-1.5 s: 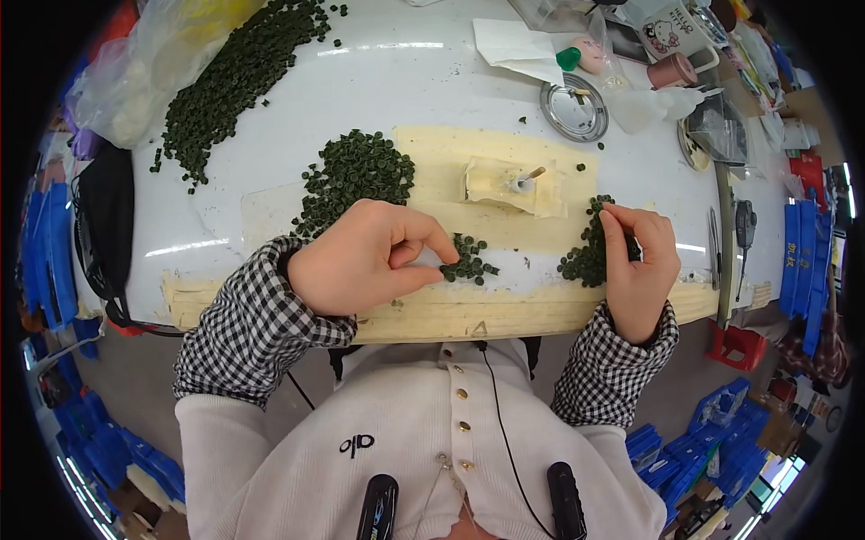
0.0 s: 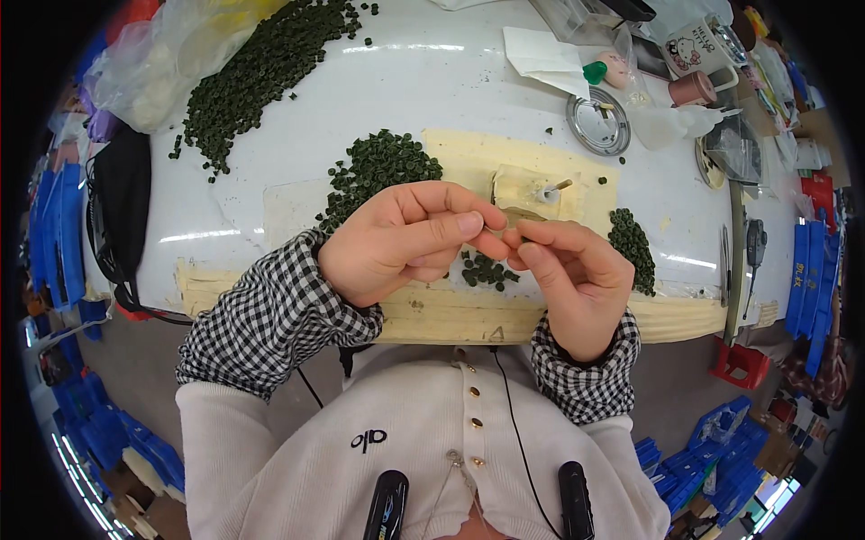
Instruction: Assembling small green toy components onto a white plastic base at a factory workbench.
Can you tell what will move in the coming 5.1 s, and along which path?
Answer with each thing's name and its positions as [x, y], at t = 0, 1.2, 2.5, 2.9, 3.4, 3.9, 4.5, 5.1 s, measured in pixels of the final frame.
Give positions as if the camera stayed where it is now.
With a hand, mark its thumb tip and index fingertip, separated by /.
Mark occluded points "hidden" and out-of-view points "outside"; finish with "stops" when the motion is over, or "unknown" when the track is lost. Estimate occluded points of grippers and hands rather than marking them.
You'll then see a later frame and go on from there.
small dark green toy wheel half: hidden [525, 242] [488, 215] [492, 215] [497, 216] [494, 222] stops
left hand: [468, 219]/[501, 223] [475, 237]/[494, 229] [463, 211]/[475, 220] [471, 213]/[479, 223] [470, 235]/[483, 220] [459, 237]/[475, 215] [463, 238]/[476, 219] [466, 240]/[476, 219]
right hand: [524, 252]/[519, 228] [521, 258]/[525, 234] [498, 261]/[489, 219] [495, 262]/[487, 224] [505, 258]/[499, 216] [508, 261]/[497, 223] stops

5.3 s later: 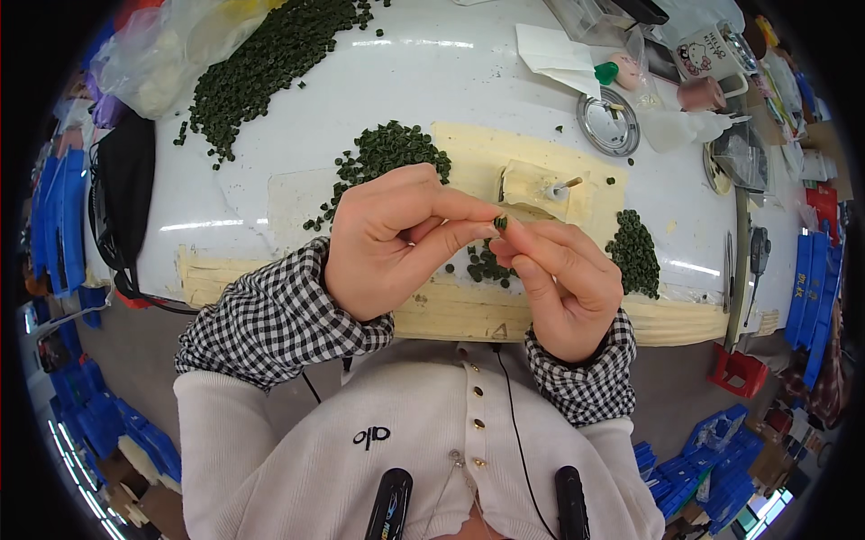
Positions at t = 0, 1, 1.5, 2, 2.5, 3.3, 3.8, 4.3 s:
needle applicator with tan handle: [569, 184] [569, 185] [568, 233] [542, 230] [594, 207] [563, 183] stops
right hand: [513, 260]/[505, 223] [581, 190]/[588, 173] [581, 226]/[586, 212] [556, 226]/[552, 211] [604, 203]/[600, 195] [522, 264]/[511, 214] [513, 264]/[502, 224] [528, 266]/[527, 228]

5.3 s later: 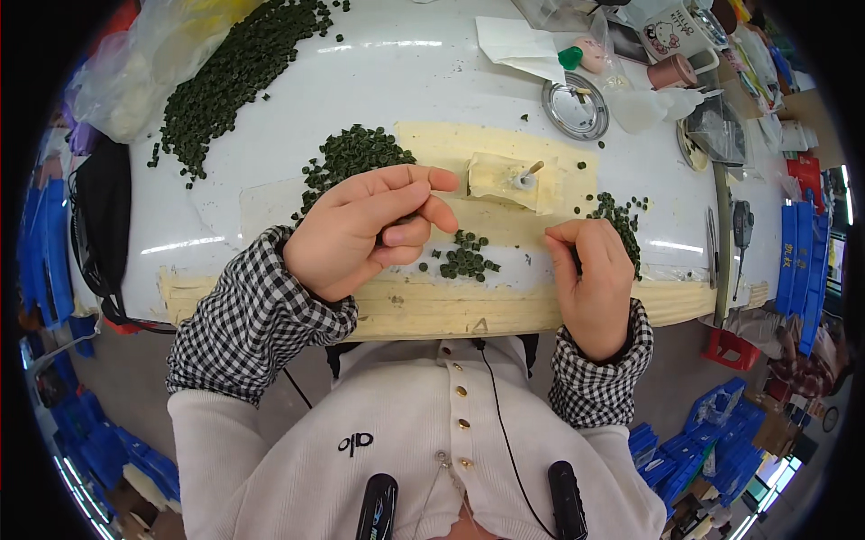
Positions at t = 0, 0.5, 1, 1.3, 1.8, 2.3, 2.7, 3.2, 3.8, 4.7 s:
small dark green toy wheel half: hidden hidden [513, 236] [511, 235] [495, 229] [476, 229] [478, 229] [475, 229] [472, 216] [470, 221]
left hand: [420, 184]/[450, 188] [443, 201]/[479, 210] [442, 208]/[466, 212] [436, 202]/[464, 208] [449, 223]/[471, 209] [456, 241]/[460, 223] [460, 249]/[456, 226] [459, 246]/[455, 223] [454, 234]/[452, 215] [441, 236]/[457, 216]
right hand: [553, 241]/[562, 236] [530, 249]/[532, 236] [516, 246]/[505, 223] [517, 243]/[503, 222] [496, 238]/[505, 222] [484, 236]/[492, 224] [484, 238]/[489, 227] [482, 242]/[490, 224] [481, 248]/[479, 217] [482, 252]/[475, 220]

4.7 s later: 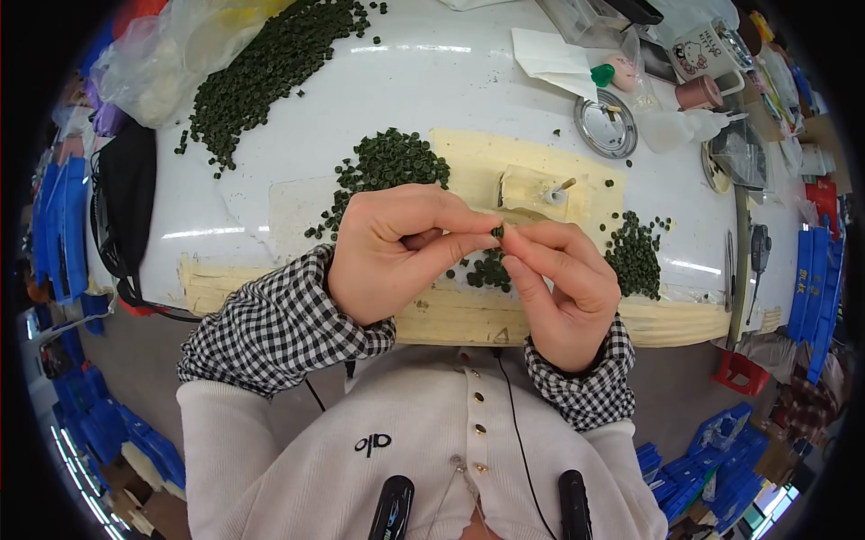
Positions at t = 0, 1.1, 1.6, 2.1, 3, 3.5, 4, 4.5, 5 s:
needle applicator with tan handle: [564, 186] [564, 186] [563, 185] [547, 232] [580, 188] [564, 187] stops
right hand: [509, 263]/[506, 232] [530, 247]/[539, 217] [574, 192]/[580, 182] [558, 224]/[562, 209] [594, 182]/[603, 186] [539, 247]/[534, 212] [514, 261]/[501, 221] [514, 264]/[505, 224] [516, 267]/[508, 226]

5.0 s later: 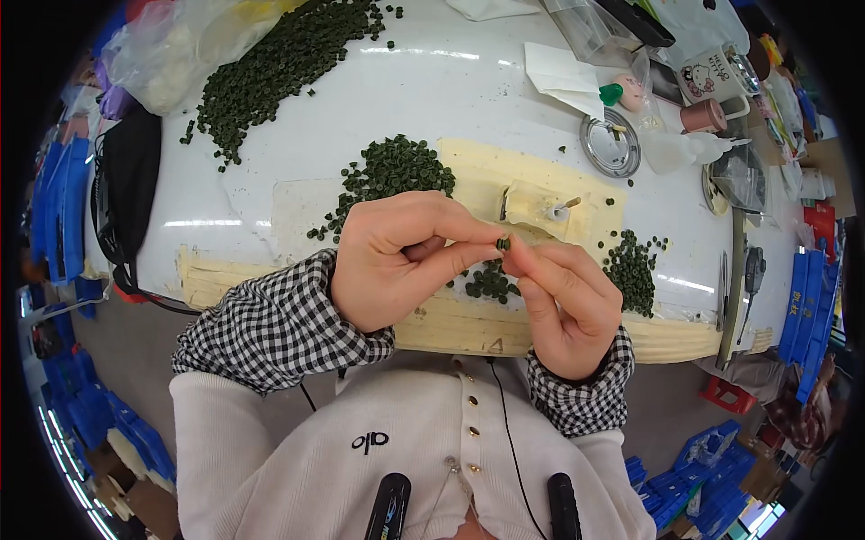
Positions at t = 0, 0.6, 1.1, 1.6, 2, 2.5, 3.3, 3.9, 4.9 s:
small dark green toy wheel half: hidden hidden hidden hidden hidden hidden hidden [523, 249] [505, 236]
left hand: [471, 254]/[489, 234] [473, 249]/[493, 234] [477, 251]/[493, 234] [475, 257]/[483, 242] [477, 282]/[471, 273] [443, 184]/[470, 188] [465, 205]/[498, 221] [473, 226]/[501, 208] [481, 243]/[491, 234]
right hand: [517, 280]/[512, 241] [513, 277]/[510, 241] [518, 273]/[511, 241] [528, 275]/[525, 242] [614, 253]/[622, 246] [607, 248]/[613, 244] [554, 271]/[565, 251] [521, 259]/[525, 235] [511, 262]/[513, 238]

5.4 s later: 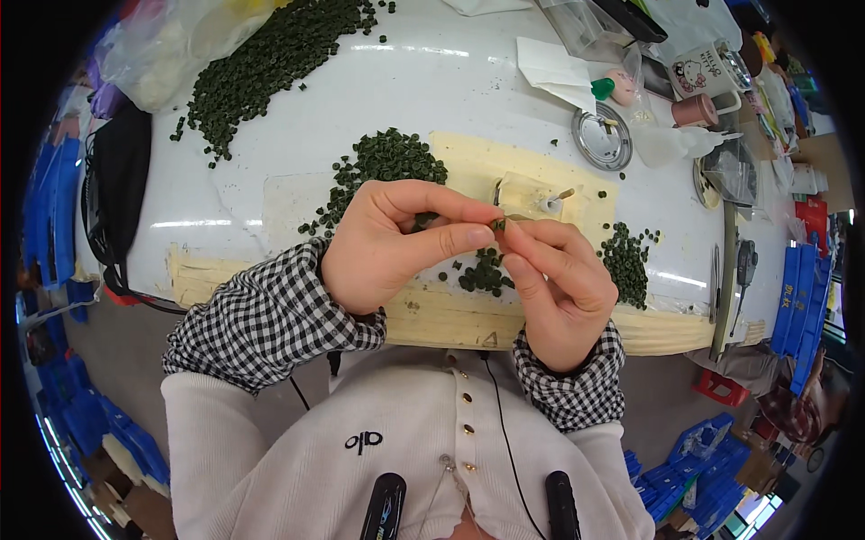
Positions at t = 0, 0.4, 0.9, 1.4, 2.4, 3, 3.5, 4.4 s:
needle applicator with tan handle: [562, 197] [562, 197] [562, 197] [562, 197] [562, 197] [560, 194] [597, 241] [579, 223]
small dark green toy wheel half: [500, 223] [498, 232] [498, 230] [497, 231] [494, 235] [496, 235] [499, 237] [500, 241]

